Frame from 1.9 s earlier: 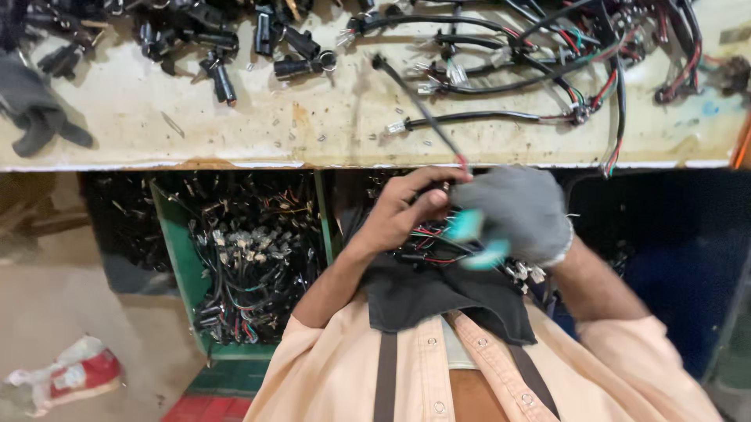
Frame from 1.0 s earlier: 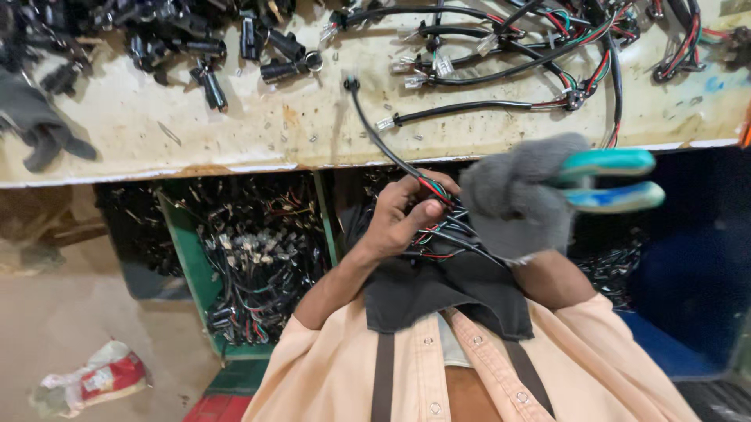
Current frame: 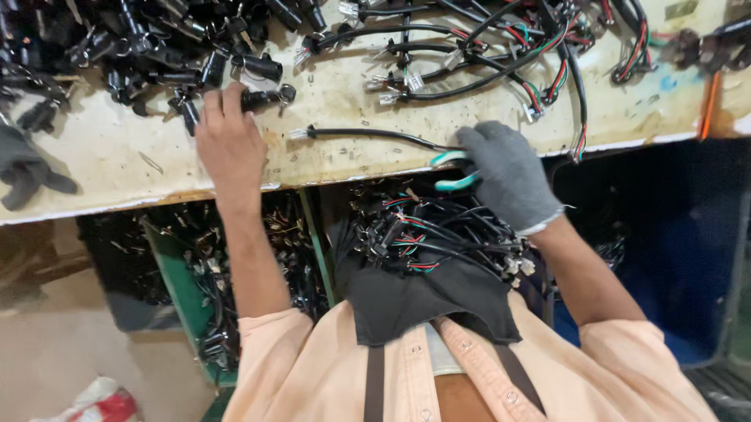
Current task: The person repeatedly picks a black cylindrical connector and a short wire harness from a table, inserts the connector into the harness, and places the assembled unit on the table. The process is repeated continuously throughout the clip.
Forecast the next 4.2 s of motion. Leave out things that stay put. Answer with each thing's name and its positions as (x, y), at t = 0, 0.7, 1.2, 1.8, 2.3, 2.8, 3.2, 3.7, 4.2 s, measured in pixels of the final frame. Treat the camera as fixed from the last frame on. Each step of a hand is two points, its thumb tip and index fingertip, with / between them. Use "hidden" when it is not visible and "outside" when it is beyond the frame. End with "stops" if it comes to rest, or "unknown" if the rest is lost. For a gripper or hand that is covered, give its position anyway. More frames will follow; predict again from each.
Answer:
teal-handled pliers: (458, 170) (518, 129) (587, 178) (574, 147) (459, 50) (444, 143) (468, 222) (429, 207) (415, 207)
short black wire harness: (385, 134) (400, 116) (373, 150) (386, 140) (455, 210) hidden hidden hidden hidden
short black wire harness: (393, 28) (393, 28) (393, 28) (393, 28) (396, 16) (385, 113) (385, 118) (347, 142) (343, 143)
black cylindrical connector: (256, 100) (407, 187) (421, 199) (422, 194) hidden hidden hidden hidden hidden
black cylindrical connector: hidden hidden hidden hidden hidden hidden (413, 186) (396, 203) (386, 201)
left hand: (253, 111)/(238, 83) (415, 188)/(433, 173) (436, 202)/(439, 181) (445, 203)/(441, 174) (403, 216)/(405, 182) unknown
right hand: (476, 166)/(460, 145) (471, 150)/(475, 140) (494, 177)/(498, 186) (516, 157)/(522, 157) (488, 49)/(480, 34) (458, 144)/(458, 123) (449, 196)/(445, 183) (435, 216)/(436, 191) (419, 217)/(420, 180)

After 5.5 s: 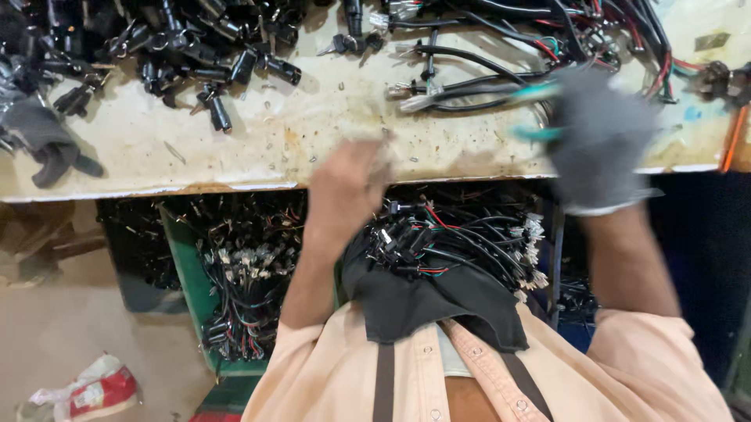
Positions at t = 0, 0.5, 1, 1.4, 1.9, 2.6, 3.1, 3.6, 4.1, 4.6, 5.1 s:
teal-handled pliers: (540, 113) (525, 175) (558, 171) (598, 179) (558, 153) (557, 138) (520, 93) (480, 141) (513, 180) (471, 171) (553, 141)
short black wire harness: (493, 90) (459, 122) (436, 118) (378, 152) (387, 172) (405, 169) (477, 235) hidden hidden hidden hidden
short black wire harness: hidden hidden hidden hidden hidden hidden hidden (452, 71) (448, 116) (370, 148) (366, 169)
black cylindrical connector: hidden (311, 40) (439, 194) (421, 206) (421, 236) (438, 223) hidden hidden hidden hidden hidden
black cylindrical connector: hidden hidden hidden hidden hidden hidden hidden hidden (398, 150) (408, 193) (410, 215)
black cylindrical connector: hidden hidden hidden hidden hidden hidden hidden hidden (436, 169) (379, 149) (379, 149)
left hand: (388, 163)/(386, 144) (333, 52)/(311, 18) (443, 200)/(455, 179) (439, 208)/(441, 188) (425, 235)/(436, 213) (452, 241)/(453, 186) (423, 217)/(429, 194) unknown
right hand: (548, 87)/(549, 71) (535, 166)/(539, 144) (507, 173)/(512, 160) (526, 167)/(530, 160) (504, 188)/(501, 181) (494, 163)/(501, 153) (521, 86)/(532, 80) (491, 148)/(501, 138) (475, 187)/(475, 175) (430, 194)/(426, 171) (493, 174)/(492, 168)

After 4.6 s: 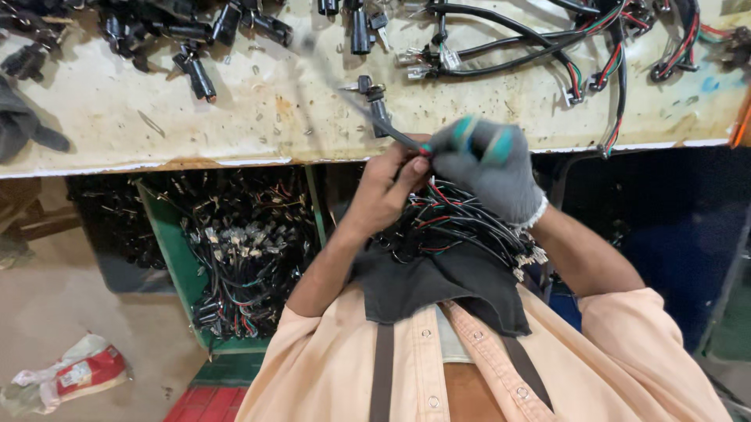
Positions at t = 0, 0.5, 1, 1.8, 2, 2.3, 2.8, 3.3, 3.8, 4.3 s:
teal-handled pliers: (481, 141) (575, 107) (571, 64) (525, 138) (524, 139) (552, 118) (492, 185) (653, 190) (585, 122) (522, 139)
short black wire harness: (370, 115) (367, 138) (491, 238) hidden hidden hidden hidden hidden hidden hidden
short black wire harness: (522, 60) (522, 60) (522, 60) (464, 111) (467, 107) (488, 95) (405, 103) (398, 137) (449, 197) hidden
black cylindrical connector: (411, 164) (413, 188) hidden hidden hidden hidden hidden hidden hidden hidden
black cylindrical connector: (379, 116) (379, 116) (379, 116) (403, 156) (410, 175) (440, 172) (432, 177) (442, 196) hidden hidden
left hand: (424, 156)/(433, 139) (428, 188)/(438, 168) (404, 211)/(421, 184) (394, 161)/(409, 137) (418, 169)/(424, 172) (435, 174)/(451, 163) (445, 180)/(451, 166) (445, 191)/(460, 180) (443, 223)/(473, 182) (359, 51)/(376, 20)
right hand: (436, 166)/(432, 140) (507, 144)/(506, 137) (585, 43)/(588, 32) (545, 149)/(546, 126) (543, 147)/(547, 124) (537, 128)/(544, 110) (470, 168)/(472, 156) (507, 178)/(508, 180) (535, 123)/(541, 108) (525, 138)/(541, 134)

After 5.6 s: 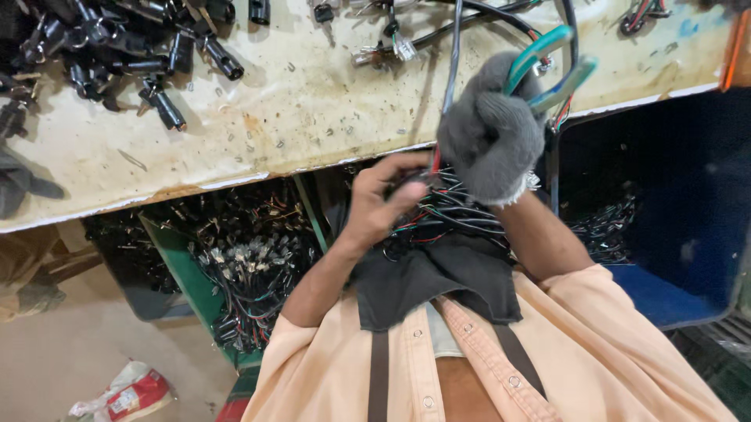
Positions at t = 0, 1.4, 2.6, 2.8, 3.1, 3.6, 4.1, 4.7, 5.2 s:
teal-handled pliers: (548, 73) (516, 151) outside (517, 40) (459, 110) (486, 164) (445, 186) (587, 145) (471, 46)
short black wire harness: hidden (413, 76) (468, 198) hidden hidden hidden hidden hidden hidden
short black wire harness: hidden hidden hidden hidden (405, 36) (407, 67) (354, 148) (364, 161) (465, 188)
black cylindrical connector: hidden outside outside outside (270, 67) (420, 158) (399, 176) (406, 187) hidden
left hand: (426, 190)/(425, 158) (409, 158)/(413, 134) (389, 183)/(393, 147) (297, 18)/outside (311, 73)/(272, 56) (425, 157)/(435, 136) (423, 168)/(430, 152) (427, 192)/(435, 164) (394, 165)/(377, 156)
right hand: (484, 90)/(483, 88) (452, 159)/(456, 131) outside (517, 19)/(529, 11) (470, 103)/(475, 88) (465, 145)/(463, 136) (446, 174)/(450, 156) (524, 163)/(524, 162) (475, 35)/(490, 25)

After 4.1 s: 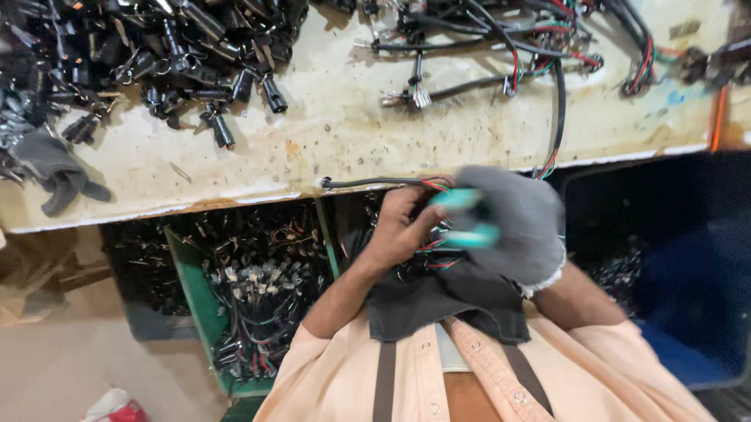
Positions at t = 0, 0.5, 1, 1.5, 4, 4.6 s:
teal-handled pliers: (466, 219) (595, 190) (491, 105) (493, 102) (481, 13) (467, 145)
short black wire harness: (385, 181) (394, 191) (482, 225) hidden hidden hidden
short black wire harness: (490, 21) (490, 21) (479, 17) (465, 14) (481, 225) hidden
short black wire harness: hidden hidden hidden hidden (407, 13) (416, 80)
left hand: (444, 205)/(450, 191) (447, 225)/(456, 201) (418, 200)/(402, 191) outside (420, 215)/(409, 192) (335, 68)/(331, 40)
right hand: (467, 209)/(473, 192) (539, 202)/(539, 202) (494, 97)/(508, 89) (497, 98)/(511, 92) (511, 14)/(506, 8) (471, 148)/(476, 125)

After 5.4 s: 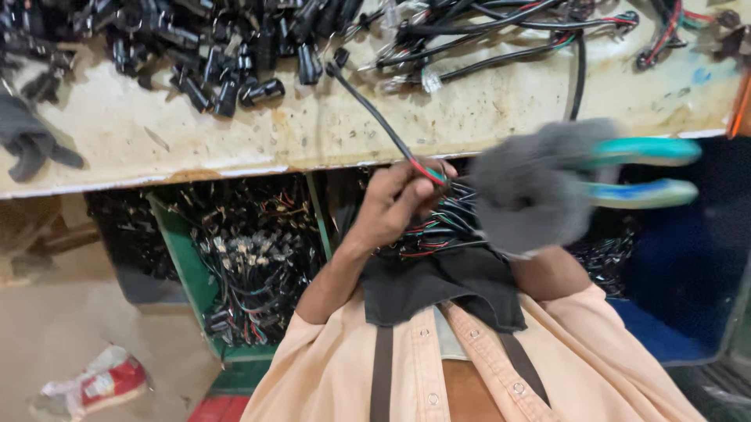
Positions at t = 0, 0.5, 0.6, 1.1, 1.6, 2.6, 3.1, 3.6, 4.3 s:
teal-handled pliers: (622, 172) (557, 25) (572, 24) (525, 119) (493, 136) (592, 118) (484, 38) (464, 141) (468, 206)
short black wire harness: (381, 121) (501, 257) (480, 243) hidden hidden hidden hidden hidden hidden
short black wire harness: hidden hidden hidden (471, 65) (469, 73) (447, 91) (524, 278) hidden hidden
short black wire harness: (499, 60) (499, 60) (499, 60) (499, 60) (499, 60) (499, 60) (499, 60) (386, 115) (380, 153)
black cylindrical connector: (425, 185) (406, 226) (402, 235) hidden hidden hidden hidden hidden hidden
black cylindrical connector: hidden hidden hidden hidden (427, 148) (432, 189) hidden hidden hidden
left hand: (427, 182)/(442, 172) (425, 230)/(436, 197) (416, 241)/(423, 209) (368, 5)/outside (424, 158)/(433, 131) (448, 202)/(449, 167) (460, 241)/(486, 210) unknown
right hand: (502, 175)/(507, 180) (566, 46)/(572, 18) (599, 28)/(602, 5) (522, 120)/(538, 88) (512, 143)/(529, 95) (531, 136)/(530, 150) (474, 50)/(477, 36) (483, 137)/(478, 116) (461, 181)/(458, 169)

